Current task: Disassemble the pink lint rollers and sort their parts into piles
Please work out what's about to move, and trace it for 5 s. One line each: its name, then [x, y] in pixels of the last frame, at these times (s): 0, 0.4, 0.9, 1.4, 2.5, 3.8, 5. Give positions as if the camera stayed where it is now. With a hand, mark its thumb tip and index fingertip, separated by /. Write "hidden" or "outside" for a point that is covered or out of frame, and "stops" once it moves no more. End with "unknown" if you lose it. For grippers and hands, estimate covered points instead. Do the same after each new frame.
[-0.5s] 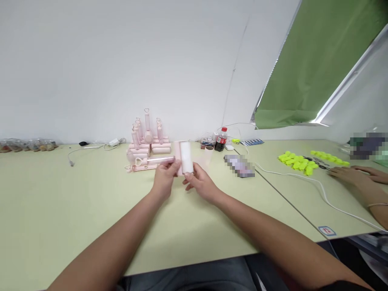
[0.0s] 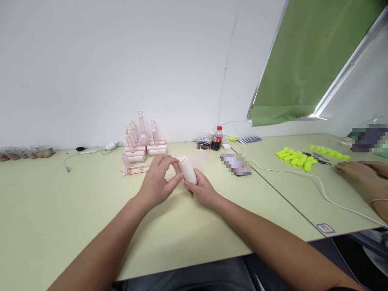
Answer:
white lint roll: [189, 171] [182, 182] [180, 181] [177, 182] [168, 172] [174, 179] [174, 177]
pink roller frame: [178, 170] [177, 192] [178, 190] [175, 189] [178, 194] [184, 197] [182, 193]
clear pink handle tube: [158, 188] [163, 210] [173, 212] [169, 212] [176, 216] [188, 218] [181, 212]
pink heart loop cap: [140, 201] [150, 234] [167, 241] [162, 243] [174, 247] [191, 247] [178, 239]
round pink end cap: hidden hidden hidden hidden [179, 175] [188, 180] [186, 184]
left hand: [182, 175]/[180, 166] [174, 178]/[168, 174] [175, 178]/[165, 177] [176, 175]/[162, 175] [161, 164]/[159, 167] [167, 173]/[160, 173] [167, 174]/[161, 171]
right hand: [183, 181]/[185, 176] [180, 191]/[179, 183] [183, 180]/[181, 184] [181, 180]/[181, 187] [181, 185]/[180, 176] [185, 181]/[185, 185] [187, 186]/[184, 180]

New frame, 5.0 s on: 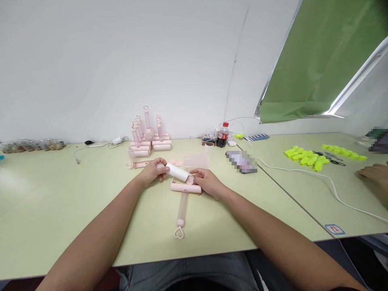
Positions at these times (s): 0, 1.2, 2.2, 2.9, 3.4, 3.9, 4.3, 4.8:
white lint roll: [178, 172] [178, 165] [214, 155] stops
pink heart loop cap: [179, 231] [179, 231] [179, 231] [179, 231] [179, 231] [179, 231] [179, 231] [188, 233]
round pink end cap: [190, 179] hidden [181, 168] stops
round pink end cap: hidden hidden [171, 166] [178, 164] [179, 165] [176, 167] [177, 167] [172, 168]
left hand: [171, 168]/[165, 166] [169, 156]/[168, 164] [170, 171]/[173, 168] [179, 168]/[175, 167] [175, 169]/[181, 167] [171, 168]/[177, 165] [174, 165]/[178, 165] [186, 185]/[182, 191]
right hand: [191, 181]/[188, 175] [184, 174]/[186, 161] [212, 155]/[216, 153] [211, 163]/[214, 158] [210, 165]/[212, 161] [210, 166]/[211, 161] [210, 167]/[212, 160] [217, 162]/[219, 161]

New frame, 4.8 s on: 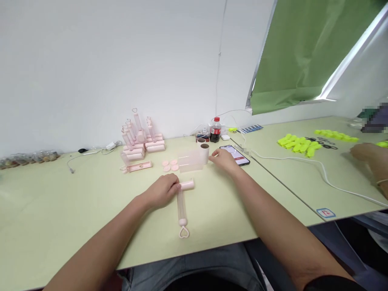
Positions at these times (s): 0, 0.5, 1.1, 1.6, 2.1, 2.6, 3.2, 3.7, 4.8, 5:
pink roller frame: [183, 186] [171, 170] [172, 189] [171, 190] [127, 176] [142, 170] stops
clear pink handle tube: [181, 205] [184, 185] [183, 186] [183, 189] [185, 180] [180, 184] stops
pink heart loop cap: [184, 230] [199, 198] hidden hidden hidden hidden hidden hidden hidden hidden
left hand: [180, 184]/[177, 190] [170, 174]/[166, 175] [177, 190]/[177, 189] [177, 188]/[175, 190] [139, 177]/[143, 177] [141, 169]/[144, 170] [141, 170]/[145, 169] [141, 172]/[147, 163] [148, 171]/[145, 171] [145, 171]/[145, 171]
right hand: [210, 157]/[213, 157] [200, 158]/[202, 163] [192, 194]/[189, 190] [189, 199]/[194, 194] [191, 191]/[199, 189] [188, 195]/[195, 193] [187, 194]/[192, 192] stops

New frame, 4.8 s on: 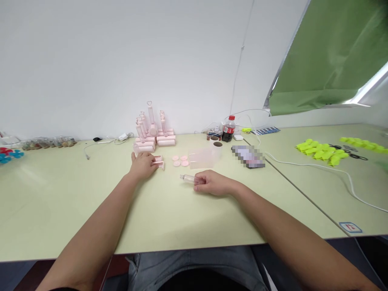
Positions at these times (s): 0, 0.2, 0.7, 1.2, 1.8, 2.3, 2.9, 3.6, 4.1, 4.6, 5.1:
clear pink handle tube: [189, 179] [188, 179] [189, 179] [188, 176] [181, 167] [178, 169] [179, 169] [121, 151] [127, 160] [135, 168] [131, 162]
pink heart loop cap: hidden hidden hidden hidden [198, 174] [193, 181] stops
left hand: [157, 164]/[154, 165] [155, 164]/[154, 164] [149, 162]/[156, 161] [156, 153]/[160, 151] [171, 157]/[171, 165] [165, 154]/[168, 168] [167, 151]/[168, 166] [104, 139]/[111, 149] [119, 143]/[123, 151] [136, 154]/[134, 163] [126, 146]/[127, 157]
right hand: [195, 190]/[200, 189] [195, 190]/[200, 189] [195, 190]/[200, 189] [194, 188]/[199, 187] [193, 175]/[195, 183] [190, 184]/[189, 182] [191, 181]/[192, 187] [192, 181]/[198, 187] stops

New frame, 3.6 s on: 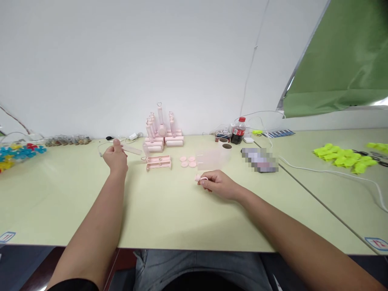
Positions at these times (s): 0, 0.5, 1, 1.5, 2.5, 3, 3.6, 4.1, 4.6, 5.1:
clear pink handle tube: [131, 150] [136, 159] [143, 167] [139, 161] [143, 153] stops
left hand: [116, 138]/[122, 147] [129, 142]/[132, 150] [145, 153]/[143, 162] [136, 145]/[136, 155] [142, 141]/[141, 146] [148, 146]/[145, 150] [133, 139]/[139, 150] [136, 146]/[142, 155] [116, 135]/[123, 140] [197, 188]/[195, 190]
right hand: [199, 182]/[205, 189] [198, 183]/[206, 189] [198, 184]/[206, 189] [198, 183]/[206, 189] [199, 184]/[206, 190] [199, 185]/[206, 190] [198, 186]/[207, 191] [199, 186]/[207, 191] [199, 186]/[208, 190] [197, 191]/[201, 194]

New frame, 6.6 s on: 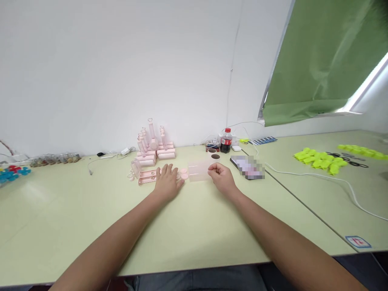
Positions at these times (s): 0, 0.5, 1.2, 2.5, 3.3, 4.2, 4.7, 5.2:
pink lint roller with heart handle: [145, 158] [145, 158] [145, 158] [146, 155] [183, 175] [156, 164] [159, 165] [165, 169]
translucent pink roller cover: hidden hidden [148, 162] [150, 160] [199, 176] [202, 184] stops
left hand: [183, 179]/[178, 171] [159, 144]/[158, 140] [150, 129]/[150, 119] [144, 139]/[139, 139] [184, 182]/[179, 175] [151, 160]/[156, 163] [155, 162]/[159, 164] [161, 165]/[164, 166]
right hand: [208, 171]/[209, 172] [201, 179]/[202, 179] [199, 182]/[200, 182] [199, 182]/[199, 183] [191, 187]/[191, 173] [208, 191]/[202, 179] [209, 186]/[203, 177] [210, 185]/[203, 178]

